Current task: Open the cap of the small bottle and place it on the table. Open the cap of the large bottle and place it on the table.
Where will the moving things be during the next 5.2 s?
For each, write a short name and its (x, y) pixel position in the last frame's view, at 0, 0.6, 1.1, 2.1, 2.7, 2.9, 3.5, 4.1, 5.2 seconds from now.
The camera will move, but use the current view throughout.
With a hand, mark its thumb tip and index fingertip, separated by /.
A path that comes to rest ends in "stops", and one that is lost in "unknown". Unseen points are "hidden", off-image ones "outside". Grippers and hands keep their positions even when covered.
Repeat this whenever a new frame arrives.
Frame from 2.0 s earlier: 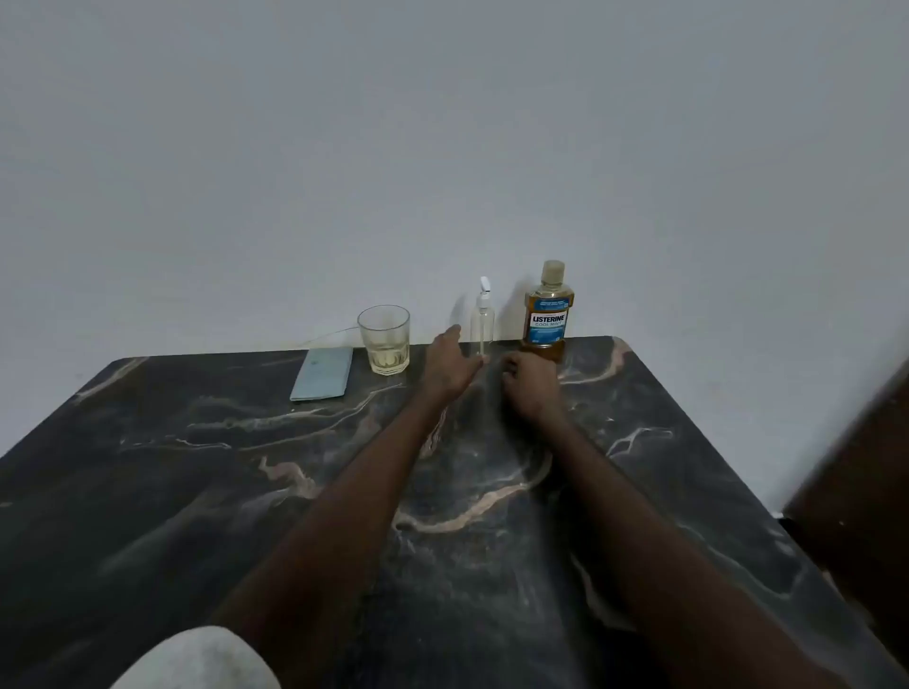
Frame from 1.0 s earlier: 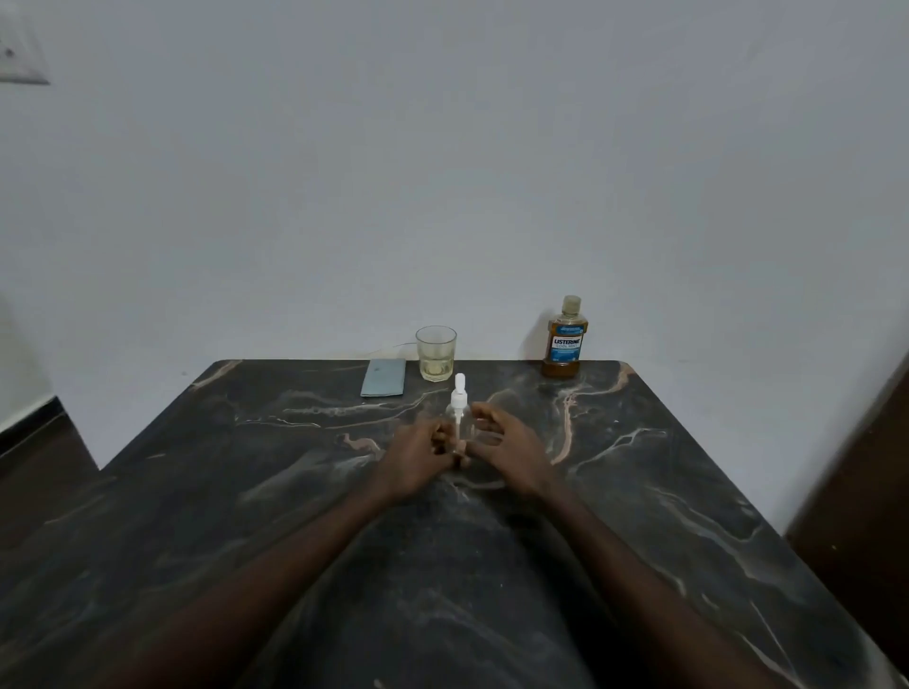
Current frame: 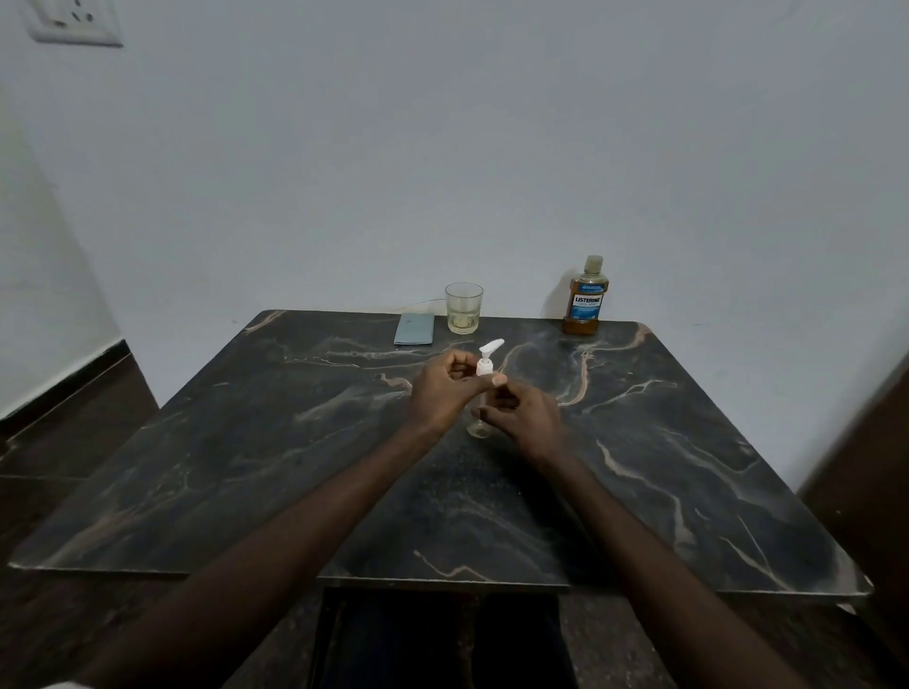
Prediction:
white pump cap with tube: (486, 362) (483, 365) (428, 275) hidden (431, 398) stops
large Listerine bottle: (585, 303) (585, 303) (585, 303) (585, 303) (585, 303) (585, 303) (589, 301) (599, 366) (616, 393)
off-white Listerine cap: (594, 264) (594, 264) (594, 264) (594, 264) (594, 264) (594, 264) (596, 265) (610, 318) (627, 341)
left hand: (497, 373)/(484, 363) (487, 373)/(483, 356) (436, 273)/(422, 283) (445, 314)/(441, 314) (605, 351)/(577, 329) (595, 338)/(567, 317) (579, 325)/(570, 312) (578, 397)/(579, 369) (628, 333)/(616, 316)
right hand: (476, 410)/(485, 392) (477, 414)/(485, 390) (479, 414)/(489, 387) (526, 403)/(540, 364) (625, 382)/(637, 363) (613, 357)/(625, 339) (594, 329)/(600, 315) (615, 405)/(617, 376) (601, 414)/(606, 380)

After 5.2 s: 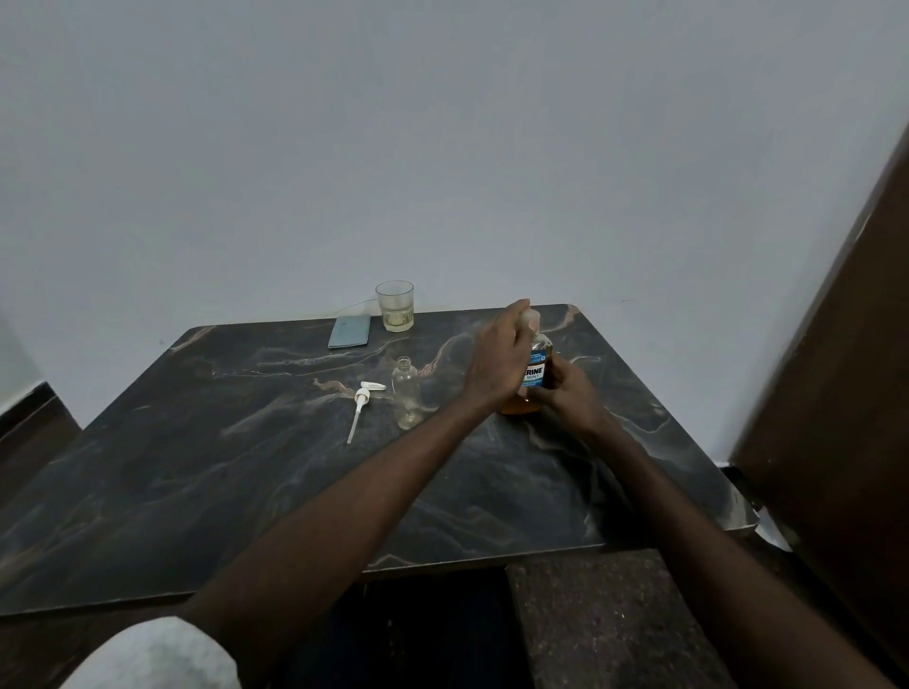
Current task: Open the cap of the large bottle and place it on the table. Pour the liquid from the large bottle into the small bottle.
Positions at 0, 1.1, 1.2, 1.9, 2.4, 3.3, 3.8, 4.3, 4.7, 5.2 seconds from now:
small clear bottle: (406, 395) (406, 395) (406, 395) (406, 395) (406, 395) (406, 395) (406, 395) (407, 390) (415, 381) (416, 379)
large Listerine bottle: (530, 371) (535, 369) (538, 369) (532, 372) (527, 375) (524, 375) (517, 374) (505, 367) (464, 351) (460, 344)
off-white Listerine cap: (531, 320) (528, 320) (528, 319) (525, 316) (526, 316) hidden hidden hidden (583, 399) (583, 399)
left hand: (531, 312)/(523, 298) (529, 311)/(538, 321) (527, 313)/(540, 323) (542, 327)/(509, 319) (523, 346)/(505, 328) (531, 342)/(502, 322) (421, 362)/(406, 319) (416, 390)/(405, 361) (420, 377)/(410, 346) (421, 378)/(411, 345)
right hand: (520, 393)/(524, 360) (529, 394)/(526, 370) (530, 393)/(527, 373) (520, 394)/(526, 364) (509, 319)/(516, 295) (583, 399)/(580, 368) (528, 370)/(538, 321) (509, 367)/(516, 327) (466, 352)/(469, 310) (462, 355)/(454, 319)

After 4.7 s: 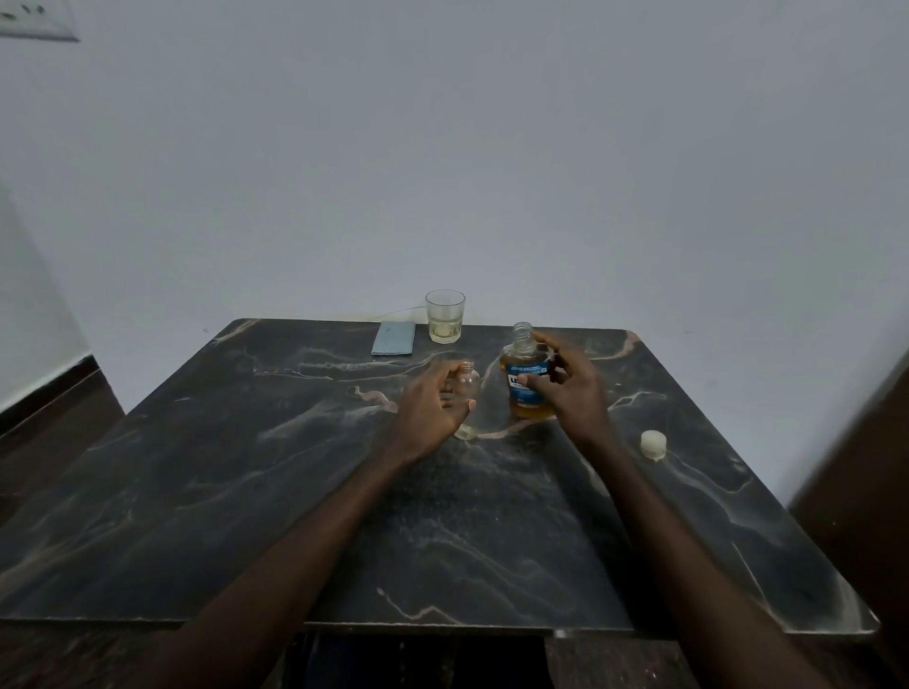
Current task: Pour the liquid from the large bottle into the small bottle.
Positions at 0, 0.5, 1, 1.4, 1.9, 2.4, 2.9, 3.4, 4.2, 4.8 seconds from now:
large Listerine bottle: (528, 379) (523, 370) (520, 366) (527, 361) (530, 356) stops
right hand: (527, 379)/(536, 333) (520, 381)/(515, 340) (520, 379)/(506, 341) stops

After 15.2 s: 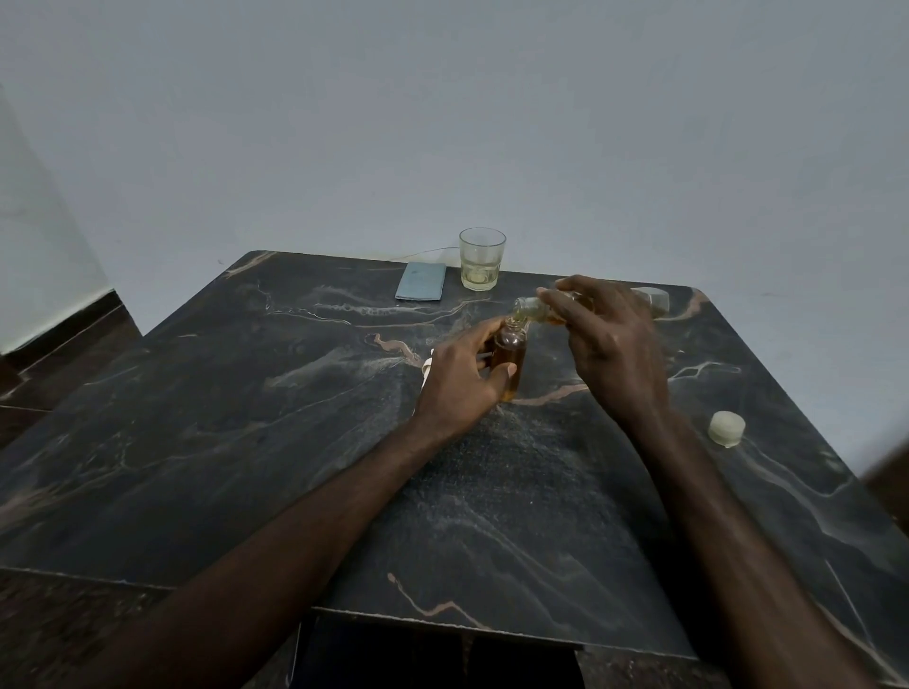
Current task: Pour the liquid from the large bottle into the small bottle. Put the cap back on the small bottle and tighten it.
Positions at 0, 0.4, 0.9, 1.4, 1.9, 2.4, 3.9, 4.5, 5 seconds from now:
white pump cap with tube: (426, 367) (426, 367) (426, 367) (426, 367) (432, 367) (432, 226) (517, 315) stops
large Listerine bottle: (592, 304) (592, 305) (579, 317) (617, 347) (630, 358) stops
left hand: (506, 366)/(502, 317) (506, 367)/(502, 318) (506, 366)/(501, 315) (507, 370)/(499, 312) (454, 356)/(429, 362) (440, 231)/(429, 221) (512, 313)/(487, 274) (526, 320)/(481, 277) (519, 322)/(516, 305)
right hand: (582, 322)/(555, 288) (582, 322)/(555, 288) (573, 330)/(575, 280) (618, 341)/(648, 291) (653, 365)/(703, 301) (491, 371)/(517, 323) (500, 370)/(516, 328) stops

